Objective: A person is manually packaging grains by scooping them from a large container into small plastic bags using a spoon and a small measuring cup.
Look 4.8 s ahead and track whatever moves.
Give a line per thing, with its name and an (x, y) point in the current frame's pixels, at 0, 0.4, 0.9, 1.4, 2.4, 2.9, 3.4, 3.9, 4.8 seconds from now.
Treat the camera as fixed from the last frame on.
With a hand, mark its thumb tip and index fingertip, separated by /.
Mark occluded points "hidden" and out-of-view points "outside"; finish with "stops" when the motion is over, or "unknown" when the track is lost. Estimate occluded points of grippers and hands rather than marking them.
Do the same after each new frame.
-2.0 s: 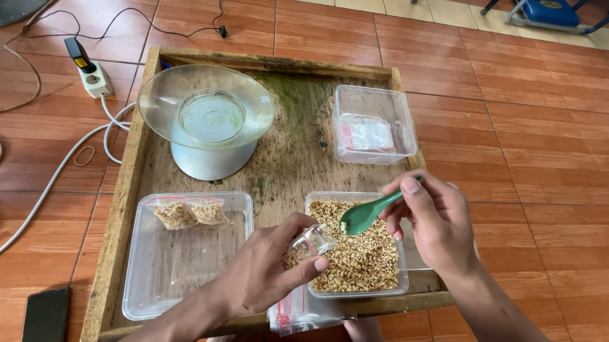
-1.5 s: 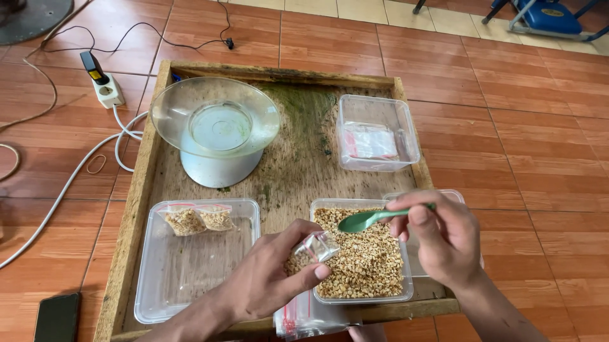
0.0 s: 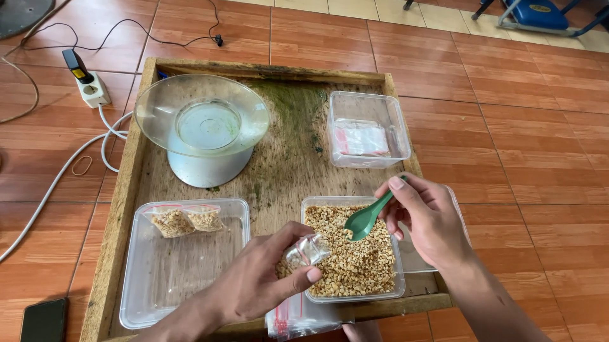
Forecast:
green plastic spoon: (374, 210) (350, 231) (359, 214) (363, 212) (363, 206) (363, 214) (365, 219) (370, 209) (350, 215)
small clear zip bag of grains: (303, 255) (303, 256) (269, 257) (283, 251) (287, 252) (292, 253) (304, 258) (296, 255) (289, 253)
left hand: (319, 271)/(315, 240) (319, 272)/(315, 242) (268, 286)/(287, 233) (293, 269)/(296, 233) (300, 268)/(300, 234) (304, 270)/(307, 238) (321, 272)/(314, 242) (310, 272)/(315, 244) (297, 272)/(306, 242)
right hand: (395, 186)/(378, 199) (384, 228)/(366, 225) (368, 206)/(358, 206) (375, 193)/(364, 203) (379, 199)/(366, 199) (374, 197)/(363, 204) (393, 199)/(371, 207) (398, 204)/(381, 198) (359, 206)/(355, 217)

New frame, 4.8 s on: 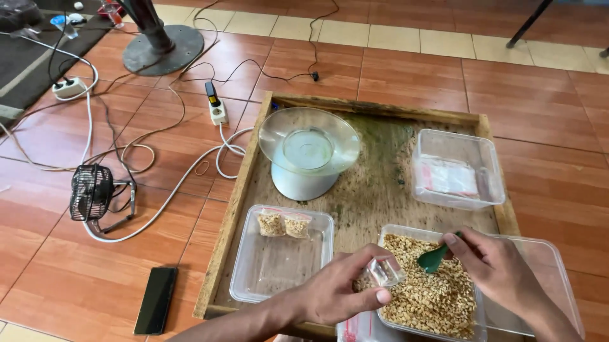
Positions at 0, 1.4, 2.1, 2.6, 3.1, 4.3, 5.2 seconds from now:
green plastic spoon: (439, 254) (477, 243) (470, 246) (448, 256) (456, 258) (446, 257) (470, 250)
small clear zip bag of grains: (378, 276) (392, 275) (390, 275) (385, 276) (387, 278) (375, 270) (388, 277)
left hand: (385, 293)/(394, 269) (406, 297)/(404, 268) (408, 296)/(401, 264) (404, 297)/(397, 263) (404, 298)/(396, 267) (386, 290)/(392, 258) (404, 294)/(396, 268)
right hand: (450, 246)/(443, 256) (507, 225)/(485, 233) (503, 245)/(484, 237) (456, 241)/(448, 253) (470, 237)/(460, 248) (451, 249)/(447, 257) (491, 231)/(477, 241)

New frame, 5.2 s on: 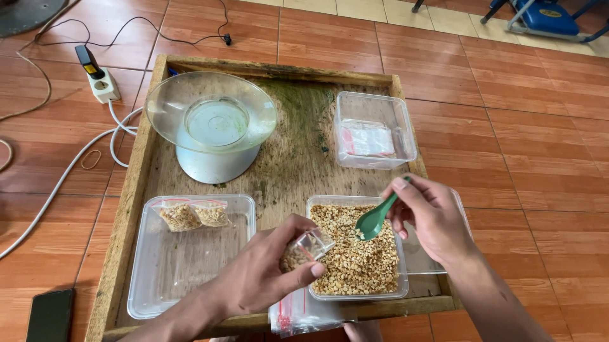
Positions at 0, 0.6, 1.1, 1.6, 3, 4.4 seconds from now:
green plastic spoon: (381, 211) (380, 212) (361, 221) (377, 212) (363, 222) (367, 216)
left hand: (322, 266)/(315, 239) (324, 271)/(319, 232) (314, 267)/(316, 237) (322, 271)/(316, 241) (308, 277)/(313, 241) (310, 273)/(318, 240)
right hand: (398, 190)/(386, 201) (414, 210)/(396, 203) (369, 208)/(361, 216) (397, 190)/(383, 202) (371, 205)/(364, 215) (376, 210)/(367, 211)

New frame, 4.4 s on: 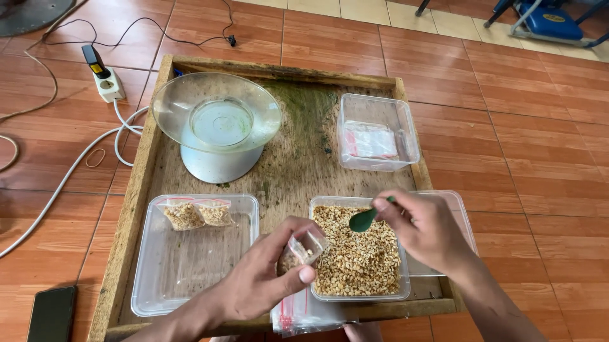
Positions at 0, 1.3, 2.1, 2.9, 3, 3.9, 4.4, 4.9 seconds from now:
green plastic spoon: (369, 216) (355, 231) (364, 219) (376, 215) (368, 221) (363, 220) (377, 212) (368, 221)
small clear zip bag of grains: (303, 250) (314, 257) (296, 259) (314, 258) (314, 258) (296, 252) (307, 254) (315, 255)
left hand: (313, 271)/(321, 239) (330, 274)/(322, 247) (307, 286)/(309, 238) (329, 279)/(324, 245) (329, 280)/(322, 247) (306, 276)/(312, 239) (319, 273)/(320, 241) (331, 272)/(323, 240)
right hand: (378, 209)/(370, 210) (384, 235)/(368, 227) (371, 210)/(363, 222) (401, 197)/(384, 203) (394, 207)/(376, 211) (370, 211)/(366, 219) (391, 191)/(382, 201) (399, 210)/(379, 211)

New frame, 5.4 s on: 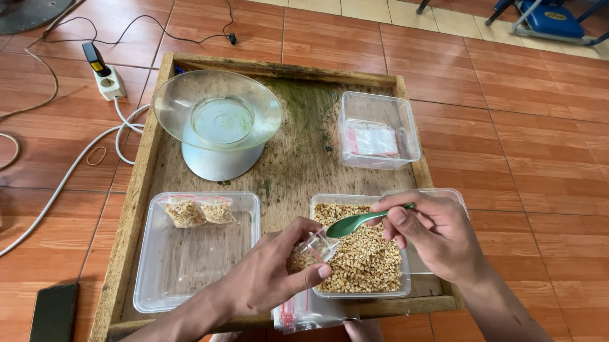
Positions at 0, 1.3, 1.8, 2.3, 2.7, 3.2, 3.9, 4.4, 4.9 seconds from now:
green plastic spoon: (360, 219) (380, 208) (363, 219) (364, 216) (367, 216) (376, 213) (363, 224) (371, 211) (373, 214)
small clear zip bag of grains: (312, 252) (311, 251) (313, 248) (305, 258) (302, 254) (307, 253) (313, 254) (292, 249) (294, 244)
left hand: (327, 268)/(320, 233) (327, 265)/(320, 238) (327, 262)/(320, 233) (307, 280)/(320, 247) (310, 273)/(320, 243) (318, 269)/(325, 241) (328, 268)/(324, 239) (296, 264)/(310, 234) (301, 259)/(309, 231)
right hand: (395, 218)/(376, 211) (401, 187)/(386, 196) (398, 222)/(380, 214) (373, 209)/(366, 216) (376, 202)/(371, 214) (388, 194)/(380, 202) (388, 217)/(373, 213) (387, 195)/(377, 206) (383, 195)/(377, 208)

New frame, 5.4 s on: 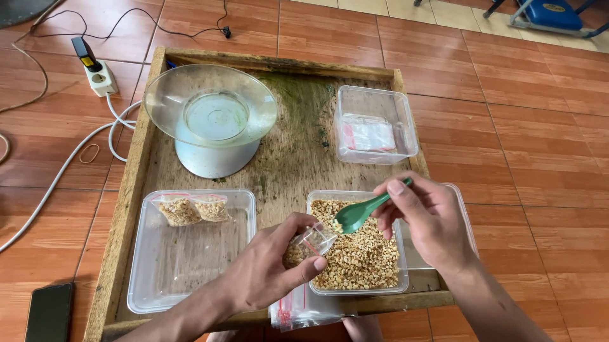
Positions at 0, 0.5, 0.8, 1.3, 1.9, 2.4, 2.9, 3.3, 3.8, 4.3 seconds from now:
green plastic spoon: (367, 207) (362, 215) (364, 209) (366, 214) (359, 217) (369, 199) (361, 216) (375, 207) (365, 219) (374, 204)
small clear zip bag of grains: (308, 245) (308, 246) (292, 233) (300, 243) (307, 250) (303, 249) (301, 247) (305, 251) (311, 251) (288, 254)
left hand: (324, 257)/(318, 229) (322, 259)/(319, 231) (290, 232)/(312, 225) (308, 258)/(315, 238) (323, 262)/(318, 238) (318, 266)/(314, 230) (316, 266)/(315, 236) (320, 270)/(317, 235) (329, 270)/(320, 236) (298, 277)/(306, 222)
right hand: (393, 193)/(375, 198) (396, 214)/(378, 208) (376, 201)/(367, 205) (374, 199)/(367, 209) (387, 204)/(369, 210) (396, 193)/(379, 188) (367, 203)/(365, 213) (388, 185)/(379, 196) (392, 207)/(374, 207) (403, 198)/(386, 194)

